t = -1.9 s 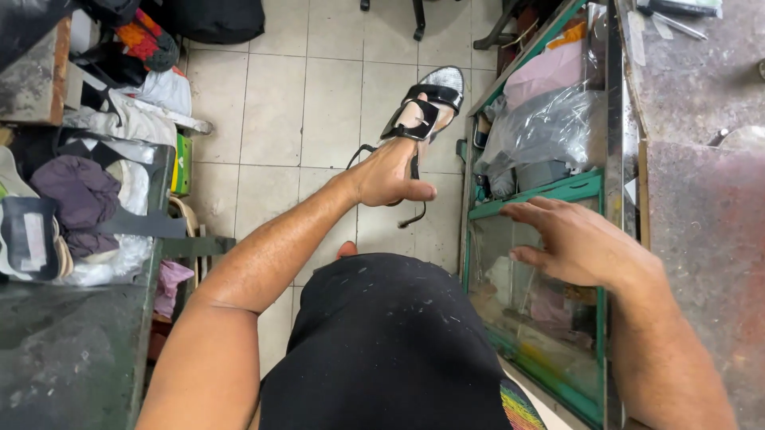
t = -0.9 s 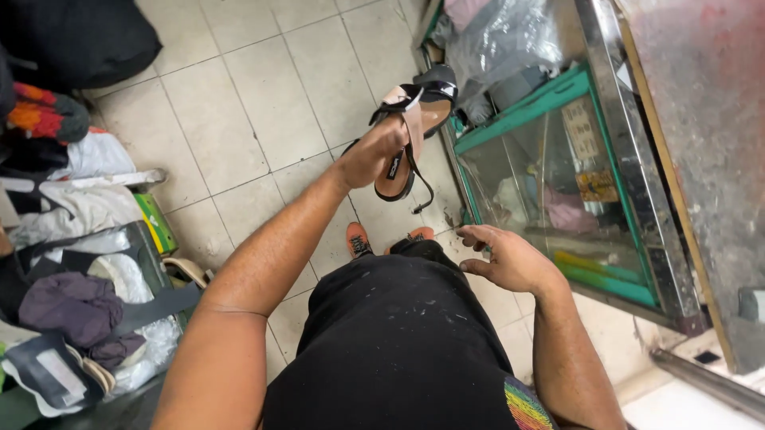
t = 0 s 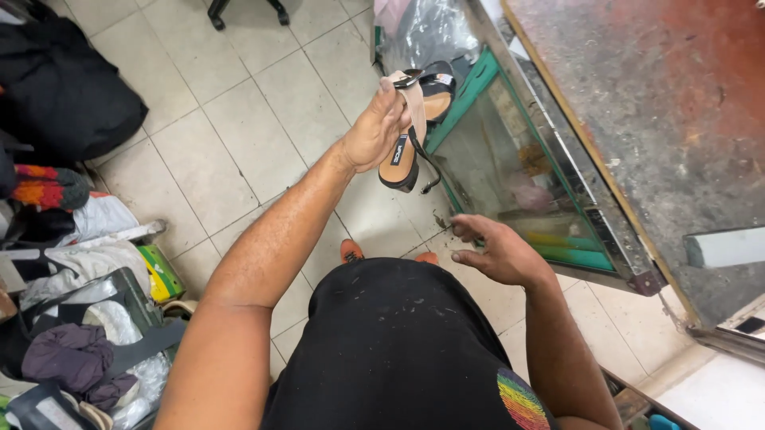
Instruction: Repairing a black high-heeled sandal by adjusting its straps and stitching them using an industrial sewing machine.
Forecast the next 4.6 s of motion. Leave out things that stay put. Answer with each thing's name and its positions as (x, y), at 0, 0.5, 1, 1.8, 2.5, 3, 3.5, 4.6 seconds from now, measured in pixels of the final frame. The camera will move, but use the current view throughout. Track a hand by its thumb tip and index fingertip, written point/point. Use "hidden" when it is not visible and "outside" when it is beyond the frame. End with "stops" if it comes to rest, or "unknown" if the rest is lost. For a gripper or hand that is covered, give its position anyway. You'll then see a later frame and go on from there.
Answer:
black high-heeled sandal with beige straps: (416, 122) (628, 100) (681, 10) outside outside outside outside outside
left hand: (380, 81)/(387, 118) (670, 77)/(606, 117) outside/(725, 18) (631, 14)/(647, 6) (682, 19)/outside (675, 18)/(692, 3) (683, 17)/outside (654, 25)/(669, 13)
right hand: (453, 256)/(452, 220) (540, 200)/(566, 160) (708, 118)/(720, 107) outside (692, 30)/(716, 7) (683, 40)/(712, 17) (694, 39)/(713, 20) (657, 46)/(678, 26)

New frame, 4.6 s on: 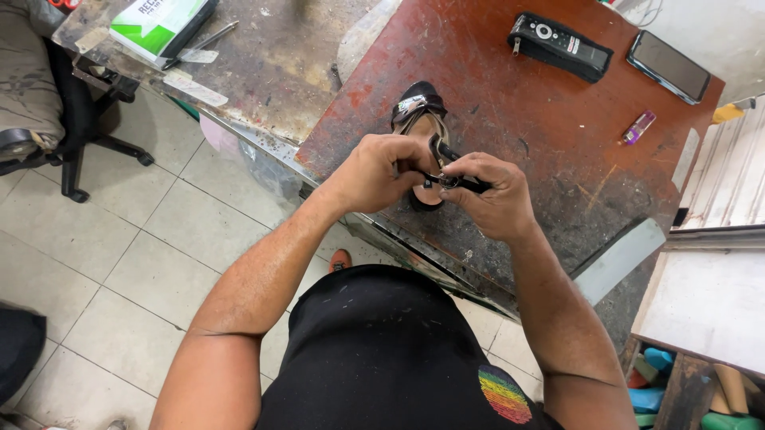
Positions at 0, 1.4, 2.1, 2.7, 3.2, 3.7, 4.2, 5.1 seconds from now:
left hand: (425, 177)/(429, 171) (396, 158)/(400, 154) (389, 165)/(383, 151) (409, 178)/(415, 162) (418, 159)/(430, 147) (417, 157)/(424, 139) (411, 181)/(418, 162) (381, 152)/(371, 152)
right hand: (437, 191)/(444, 171) (418, 163)/(413, 150) (411, 161)/(409, 154) (422, 166)/(413, 153) (470, 136)/(467, 120) (447, 161)/(434, 143) (414, 184)/(415, 165) (415, 156)/(406, 143)

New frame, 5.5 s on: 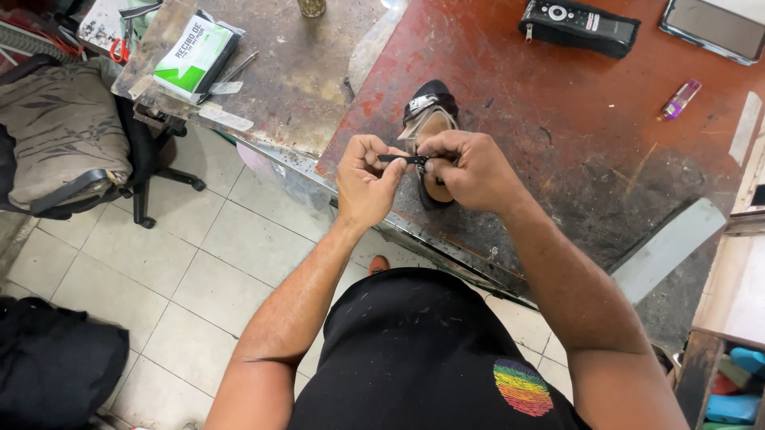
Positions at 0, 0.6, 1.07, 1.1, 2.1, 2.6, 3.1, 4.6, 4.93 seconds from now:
left hand: (402, 161)/(387, 150) (409, 162)/(389, 147) (403, 170)/(400, 156) (399, 168)/(394, 154) (431, 158)/(439, 153) (434, 142)/(435, 140) (430, 145)/(435, 140) (438, 154)/(443, 151) (436, 153)/(440, 149)
right hand: (427, 163)/(421, 153) (423, 162)/(419, 151) (426, 167)/(423, 147) (427, 168)/(423, 148) (454, 138)/(448, 119) (445, 114)/(446, 91) (446, 117)/(449, 93) (449, 152)/(460, 153) (445, 157)/(447, 145)

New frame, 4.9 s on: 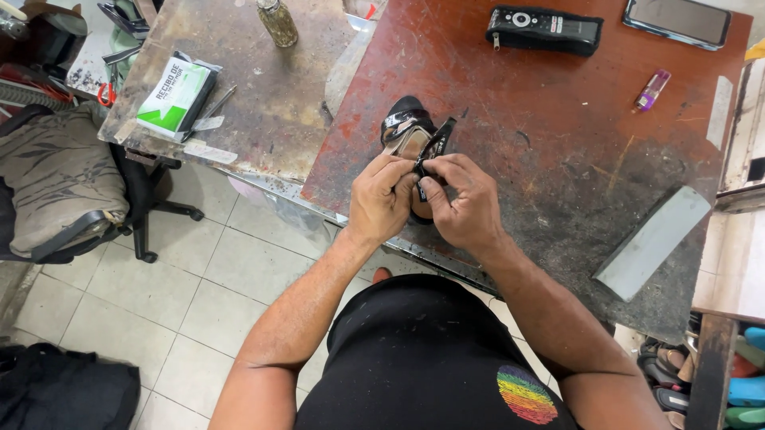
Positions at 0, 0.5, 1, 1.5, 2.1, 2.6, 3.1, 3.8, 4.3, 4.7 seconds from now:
black high-heeled sandal with beige straps: (412, 153) (413, 153) (410, 154) (411, 159) (415, 161) (416, 165) (432, 193) (439, 178) (444, 171) (435, 184)
left hand: (416, 170)/(419, 166) (412, 171)/(419, 169) (413, 171)/(418, 167) (410, 173)/(417, 168) (401, 188)/(409, 158) (398, 166)/(400, 162) (407, 251)/(429, 162) (406, 213)/(393, 183) (409, 212)/(398, 187) (393, 216)/(393, 152)
right hand: (424, 173)/(424, 162) (417, 179)/(427, 166) (420, 161)/(423, 159) (441, 157)/(444, 155) (455, 158)/(451, 135) (440, 220)/(460, 198) (490, 236)/(509, 208) (527, 191)/(546, 180) (523, 172)/(537, 161) (521, 198)/(519, 172)

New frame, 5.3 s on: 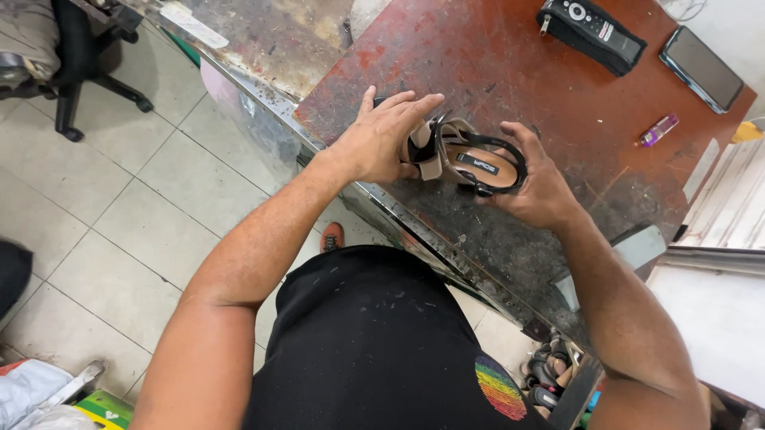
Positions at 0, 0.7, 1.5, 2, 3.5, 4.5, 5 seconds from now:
black high-heeled sandal with beige straps: (454, 153) (439, 211) (255, 311) (242, 323) (274, 383) (212, 304) (240, 223)
left hand: (417, 177)/(439, 94) (410, 245)/(421, 199) (223, 313)/(222, 312) (196, 360)/(202, 336) (256, 330)/(231, 296) (159, 253)/(146, 243) (157, 201)/(114, 160)
right hand: (476, 202)/(501, 123) (497, 220)/(478, 145) (291, 273)/(283, 222) (244, 239)/(238, 218) (253, 362)/(260, 359) (223, 364)/(246, 281) (273, 256)/(294, 197)

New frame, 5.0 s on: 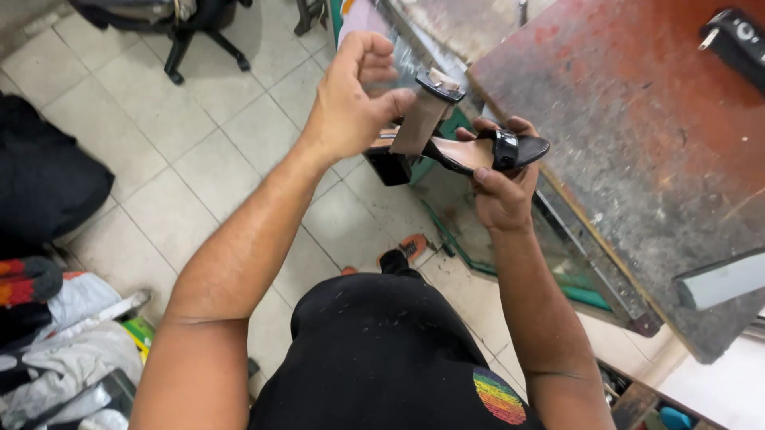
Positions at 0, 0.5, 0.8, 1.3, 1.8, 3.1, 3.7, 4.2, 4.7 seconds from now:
black high-heeled sandal with beige straps: (448, 141) (535, 45) outside outside outside hidden hidden hidden hidden
left hand: (410, 98)/(390, 54) (488, 61)/(467, 28) outside outside (274, 164)/(273, 150) (59, 24)/(72, 32) outside outside outside
right hand: (480, 172)/(508, 125) (572, 79)/(620, 20) (565, 133)/(599, 102) (570, 156)/(583, 151) (363, 151)/(365, 144) outside outside unknown

